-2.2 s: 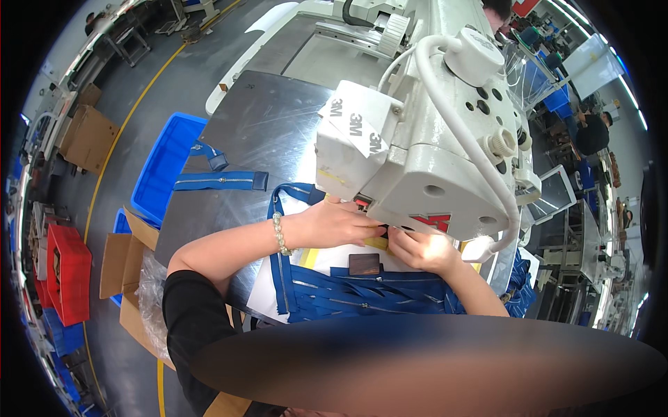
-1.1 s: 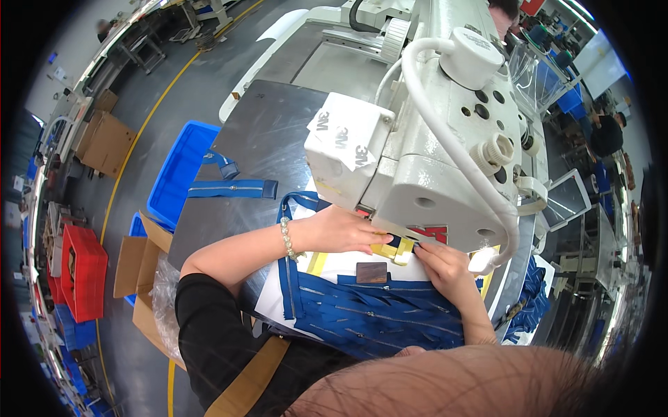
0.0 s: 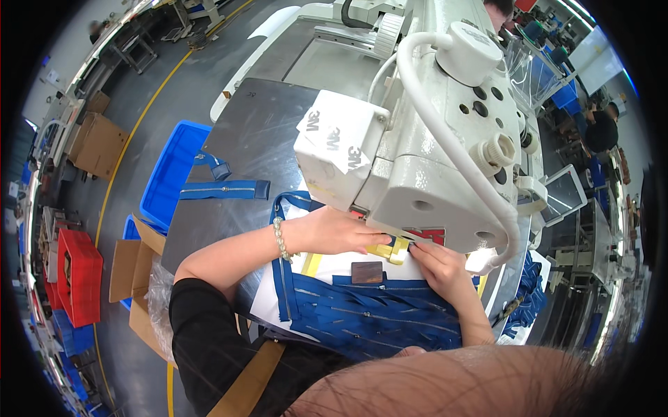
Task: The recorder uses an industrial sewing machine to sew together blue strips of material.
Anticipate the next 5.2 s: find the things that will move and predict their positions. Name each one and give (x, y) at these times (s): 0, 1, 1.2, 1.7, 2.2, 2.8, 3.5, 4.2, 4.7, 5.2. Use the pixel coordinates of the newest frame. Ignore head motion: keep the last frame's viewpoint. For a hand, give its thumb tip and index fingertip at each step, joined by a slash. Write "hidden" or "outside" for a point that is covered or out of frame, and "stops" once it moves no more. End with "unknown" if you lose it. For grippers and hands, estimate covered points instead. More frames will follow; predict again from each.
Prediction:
blue zipper strip: (409, 246) (397, 237) (398, 235) (390, 235) (393, 233) (404, 235) (403, 235) (392, 228) (395, 231) (399, 235)
left hand: (364, 254)/(390, 238) (367, 253)/(391, 239) (365, 255)/(386, 239) (363, 253)/(380, 226) (362, 245)/(385, 229) (366, 242)/(383, 227) (364, 243)/(381, 227) (355, 230)/(370, 214) (362, 221)/(354, 202) (372, 227)/(367, 201)
right hand: (423, 260)/(416, 250) (408, 256)/(401, 244) (406, 254)/(398, 241) (403, 258)/(394, 242) (403, 257)/(395, 241) (406, 262)/(404, 247) (403, 260)/(403, 246) (396, 251)/(395, 236) (403, 244)/(404, 232) (405, 244)/(408, 231)

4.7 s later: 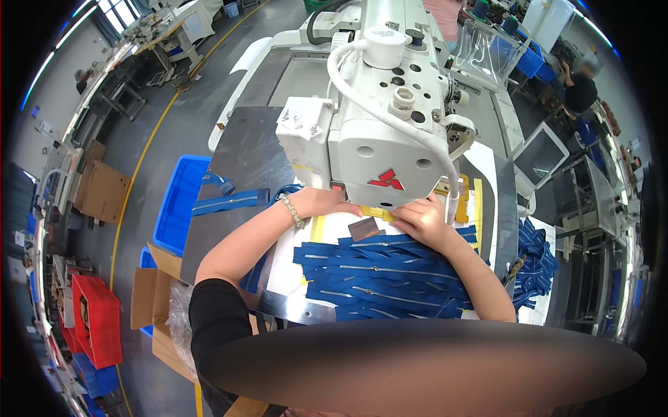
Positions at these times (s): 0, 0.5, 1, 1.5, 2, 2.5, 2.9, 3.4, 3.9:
blue zipper strip: (386, 214) (390, 216) (394, 219) (392, 221) (386, 219) (388, 246) (410, 249) (344, 276) (273, 238)
left hand: (357, 214)/(348, 201) (366, 215)/(359, 197) (362, 236)/(345, 195) (364, 238)/(354, 207) (362, 238)/(358, 213) (364, 240)/(364, 215) (372, 250)/(384, 217) (352, 246)/(358, 242) (265, 179)/(263, 173)
right hand: (396, 225)/(394, 213) (398, 225)/(398, 212) (406, 211)/(404, 198) (408, 230)/(402, 216) (398, 228)/(385, 211) (400, 253)/(393, 243) (417, 264)/(409, 253) (370, 343)/(334, 337) (365, 330)/(341, 314)

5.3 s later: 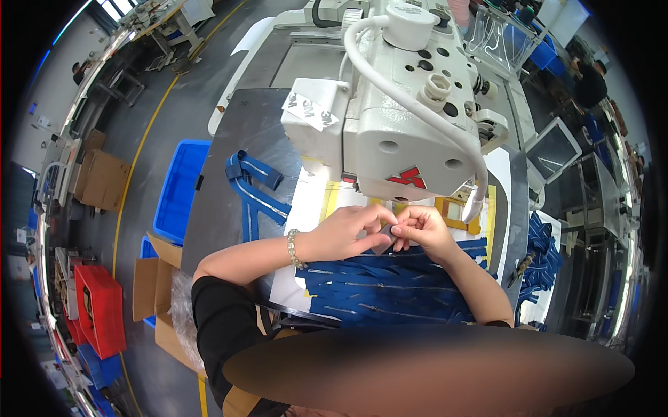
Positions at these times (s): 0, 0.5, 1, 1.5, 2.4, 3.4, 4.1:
small brown leather patch: (384, 240) (385, 238) (382, 225) stops
left hand: (381, 244)/(390, 222) (368, 245)/(383, 239) (379, 233)/(372, 229) (379, 230)/(369, 226) (378, 222)/(372, 220) (378, 228)/(367, 223) (380, 227)/(367, 229)
right hand: (394, 228)/(395, 227) (393, 232)/(392, 231) (389, 234)/(385, 219) (388, 231)/(387, 218) (384, 232)/(384, 216) (384, 234)/(386, 227) (384, 232)/(384, 224)

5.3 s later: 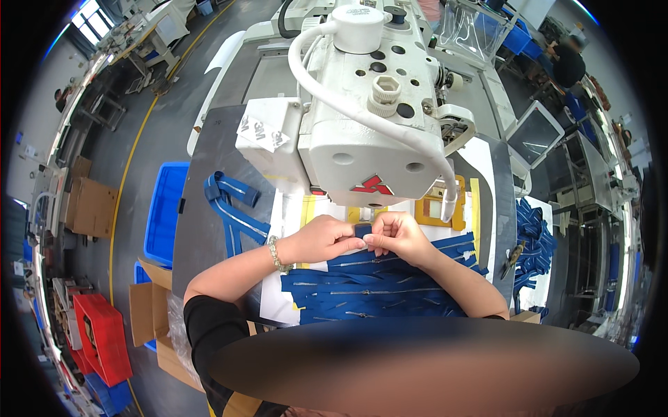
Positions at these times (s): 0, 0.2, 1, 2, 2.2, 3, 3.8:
small brown leather patch: (362, 230) (363, 228) (362, 227) (366, 214) stops
left hand: (360, 245)/(339, 244) (361, 244)/(343, 246) (359, 228)/(345, 237) (353, 233)/(350, 224) (353, 234)/(360, 216) stops
right hand: (366, 239)/(374, 242) (365, 236)/(373, 239) (361, 236)/(370, 239) (370, 212)/(374, 219) (370, 211)/(374, 221) (379, 212)/(384, 212) (392, 238)/(378, 220)

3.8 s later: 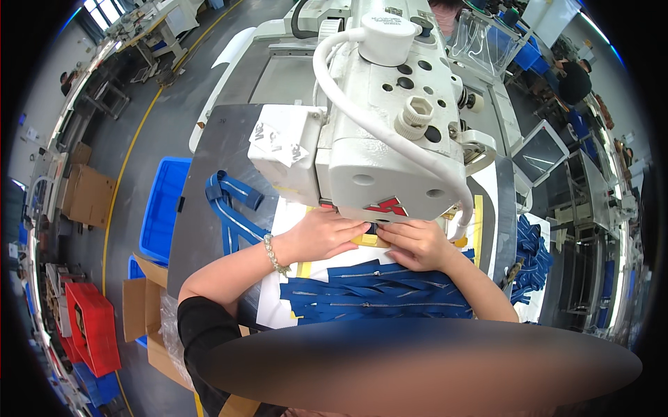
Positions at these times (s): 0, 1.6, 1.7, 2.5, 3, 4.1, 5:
blue zipper strip: (391, 270) (403, 233) (404, 233) (399, 230) (406, 231) (405, 232) (401, 229)
right hand: (393, 251)/(382, 233) (416, 228)/(414, 223) (416, 228)/(414, 223) (408, 226)/(408, 218) (389, 184)/(398, 168) (393, 221)/(392, 189) (415, 241)/(399, 232)

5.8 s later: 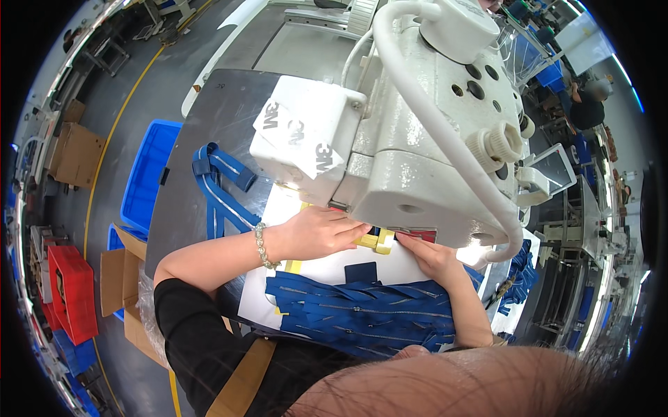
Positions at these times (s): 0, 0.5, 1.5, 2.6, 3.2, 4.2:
left hand: (351, 246)/(365, 226) (351, 247)/(366, 226) (342, 240)/(365, 229) (342, 231)/(369, 227) (342, 231)/(369, 224) (343, 238)/(366, 224)
right hand: (411, 248)/(400, 237) (414, 245)/(399, 236) (414, 248)/(400, 239) (412, 247)/(399, 235) (411, 247)/(399, 235) (394, 248)/(384, 238)

